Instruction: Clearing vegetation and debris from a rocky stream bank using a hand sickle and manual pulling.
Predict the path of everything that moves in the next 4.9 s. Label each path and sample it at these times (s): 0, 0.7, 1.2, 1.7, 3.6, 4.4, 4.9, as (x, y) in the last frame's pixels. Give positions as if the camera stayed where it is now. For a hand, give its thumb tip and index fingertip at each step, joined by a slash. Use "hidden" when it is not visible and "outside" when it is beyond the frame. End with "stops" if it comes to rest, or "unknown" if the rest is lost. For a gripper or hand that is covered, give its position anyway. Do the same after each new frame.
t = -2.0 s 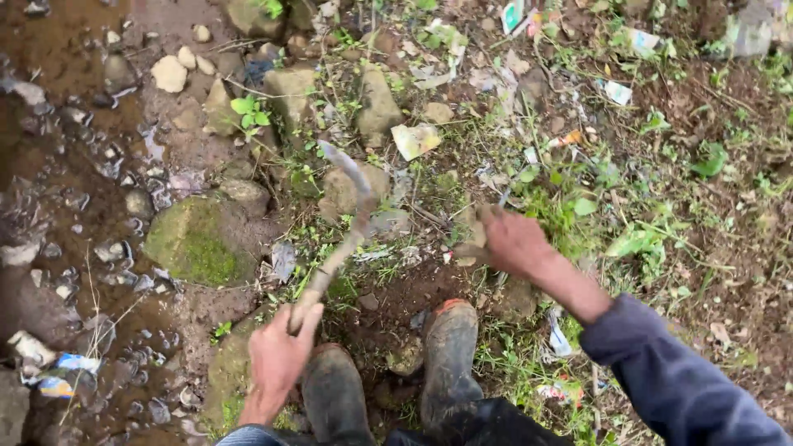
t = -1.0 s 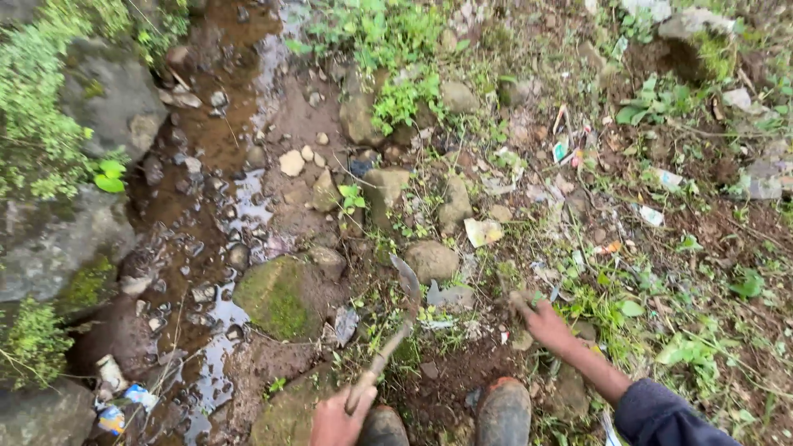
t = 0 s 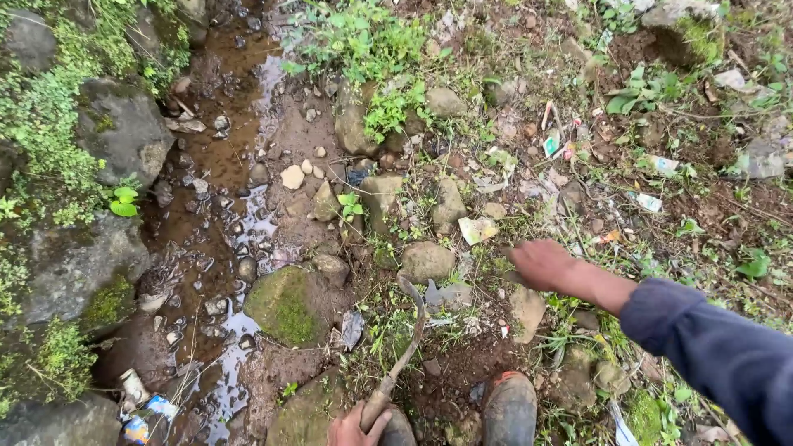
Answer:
hand sickle with wooden handle: (404, 359) (381, 377) (367, 374) (365, 378) (365, 373) (394, 394) (406, 417)
small tuft of grass: hidden hidden hidden (443, 330) (440, 329) (438, 341) (574, 313)
left hand: (390, 412)/(362, 400) (388, 434)/(368, 425) (377, 431)/(368, 433) (371, 430)/(367, 433) (369, 425)/(360, 421) (364, 443)/(348, 428) outside
right hand: (511, 272)/(527, 271) (448, 276)/(460, 289) (492, 244)/(489, 259) (461, 292)/(462, 282) (481, 345)/(462, 326) (453, 353)/(464, 369) (577, 331)/(594, 345)

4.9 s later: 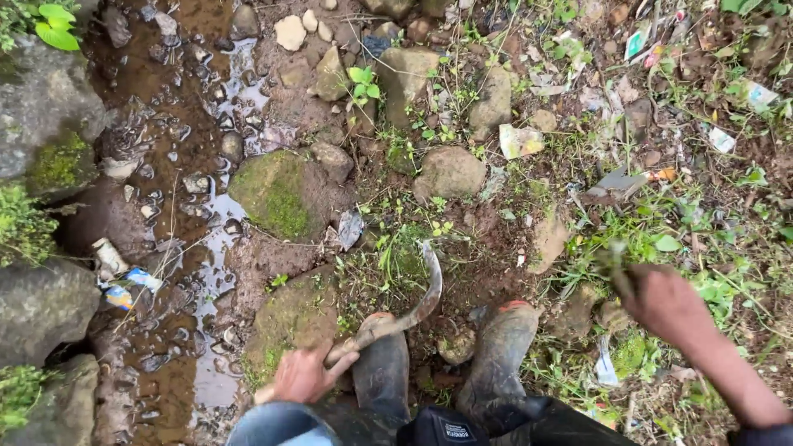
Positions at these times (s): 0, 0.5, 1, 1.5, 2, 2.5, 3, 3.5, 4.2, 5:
hand sickle with wooden handle: (399, 325) (320, 264) (324, 271) (327, 267) (350, 264) (359, 271) (377, 267) (376, 271) (370, 270) (447, 162)
small leafy weed sprig: hidden hidden (379, 219) (383, 214) (413, 105) hidden hidden hidden hidden hidden
left hand: (351, 359)/(330, 359) (326, 307)/(338, 334) (329, 319)/(338, 341) (334, 320)/(341, 323) (350, 315)/(352, 332) (359, 318)/(357, 325) (370, 319)/(366, 329) (368, 322)/(363, 332) (363, 319)/(359, 332) (414, 194)/(394, 223)
right hand: (609, 275)/(620, 291) (420, 254)/(417, 235) (392, 216)/(397, 222) (390, 220)/(390, 228) (413, 155)/(424, 128) (463, 86)/(477, 110) (467, 135)/(470, 139) (470, 106)/(453, 81) (482, 82)/(483, 90) (476, 85)/(479, 87)

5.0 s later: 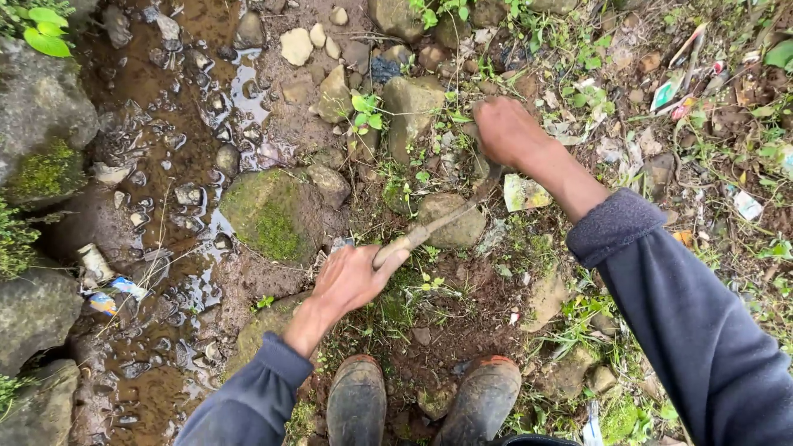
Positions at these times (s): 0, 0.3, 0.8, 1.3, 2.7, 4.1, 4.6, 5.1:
hand sickle with wooden handle: (440, 223) (442, 223) (419, 224) (416, 216) (469, 216) (467, 259) (492, 272) (465, 285)
yellow and white wrapper: (525, 193) (525, 193) (525, 193) (525, 193) (525, 193) (632, 202) stops
green weed clump: (463, 118) (474, 116) (487, 81) (557, 83) hidden hidden hidden hidden
left hand: (401, 255)/(377, 282) (400, 261)/(379, 287) (390, 280)/(375, 312) (397, 274)/(393, 301) (472, 276)/(460, 278) (432, 316)/(428, 307) (457, 311)/(456, 283) (431, 325)/(411, 306)
right hand: (481, 140)/(484, 140) (485, 139)/(492, 141) (483, 96)/(502, 114) (531, 84)/(544, 97) (580, 173)/(567, 127) (604, 232)/(620, 206) (603, 267)/(608, 235) (605, 264)/(609, 234)

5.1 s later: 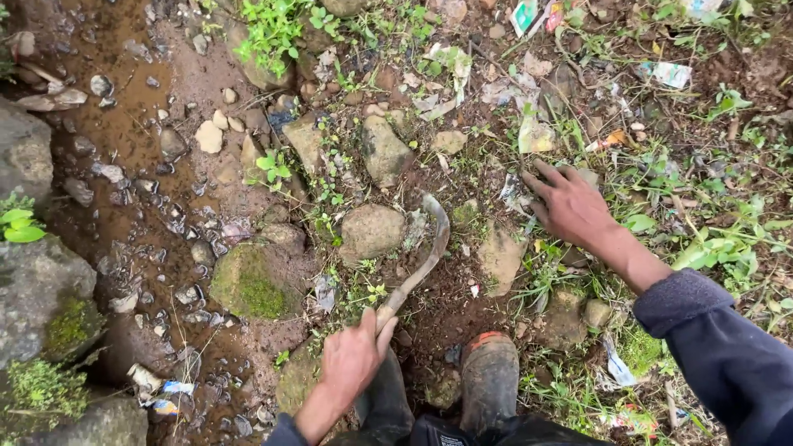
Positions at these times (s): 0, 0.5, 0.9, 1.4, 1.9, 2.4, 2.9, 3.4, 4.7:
hand sickle with wooden handle: (413, 280) (389, 331) (358, 318) (429, 282) (424, 281) (444, 278) (444, 269) (448, 240) (427, 276)
left hand: (392, 330)/(370, 320) (355, 388)/(337, 373) (339, 371)/(338, 376) (402, 324)/(384, 317) (399, 327)/(382, 319) (419, 310)/(396, 312) (415, 309)/(384, 308) (427, 272)/(398, 281) (404, 309)/(385, 305)
right hand: (530, 205)/(523, 174) (523, 209)/(519, 183) (398, 279)/(406, 241) (535, 249)/(530, 256) (507, 219)/(513, 197) (518, 217)/(506, 192) (530, 220)/(520, 190) (528, 219)/(519, 191) (518, 212)/(524, 191)

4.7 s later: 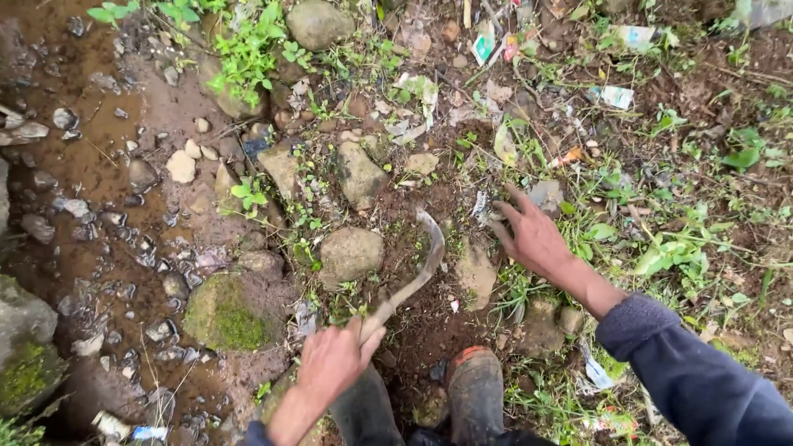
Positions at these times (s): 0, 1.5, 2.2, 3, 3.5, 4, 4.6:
hand sickle with wooden handle: (406, 291) (394, 312) (383, 281) (405, 275) (430, 277) (453, 276) (433, 266)
left hand: (386, 325)/(367, 323) (375, 357)/(365, 370) (370, 328)/(363, 341) (390, 320)/(384, 339) (420, 324)/(407, 341) (434, 320)/(424, 338) (423, 312)/(416, 326)
right hand: (489, 223)/(494, 202) (476, 218)/(481, 195) (409, 213)/(411, 164) (518, 212)/(508, 196) (505, 197)/(500, 193) (507, 196)/(506, 189) (512, 185)/(499, 175)

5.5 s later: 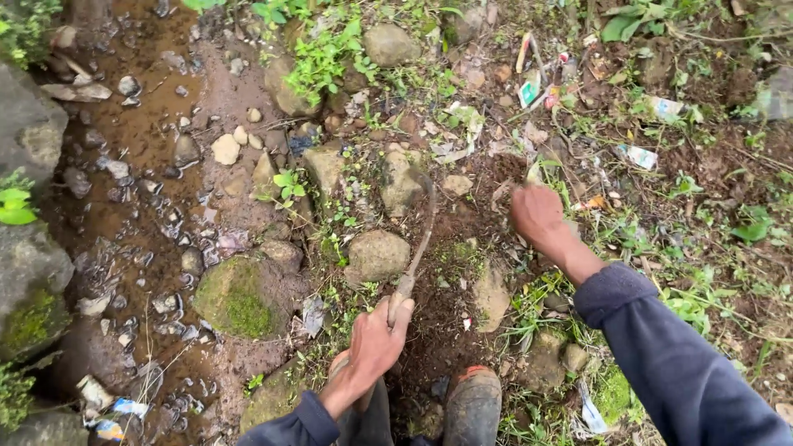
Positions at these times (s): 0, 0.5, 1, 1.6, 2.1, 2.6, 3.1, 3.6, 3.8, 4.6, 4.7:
hand sickle with wooden handle: (414, 264) (391, 273) (391, 275) stops
crumpled pale plastic strip: (463, 129) (463, 129) (463, 129) (471, 117) (480, 132) (547, 154) stops
small muddy stone: hidden hidden hidden hidden hidden hidden hidden (483, 145) (525, 106) hidden hidden
left hand: (406, 306)/(401, 328) (389, 314)/(391, 328) (391, 314)/(388, 332) (388, 313)/(386, 330) (389, 313)/(388, 327) (389, 312)/(389, 322) (386, 315)/(385, 325) (384, 318)/(381, 331) stops
right hand: (516, 208)/(523, 210) (438, 168)/(442, 153) (479, 154)/(473, 160) (471, 124)/(478, 121) (489, 148)/(490, 152) (464, 129)/(469, 105) (439, 156)/(433, 148) (484, 135)/(478, 135) (517, 105)/(510, 103) (437, 141)/(444, 135) (444, 137)/(443, 146)

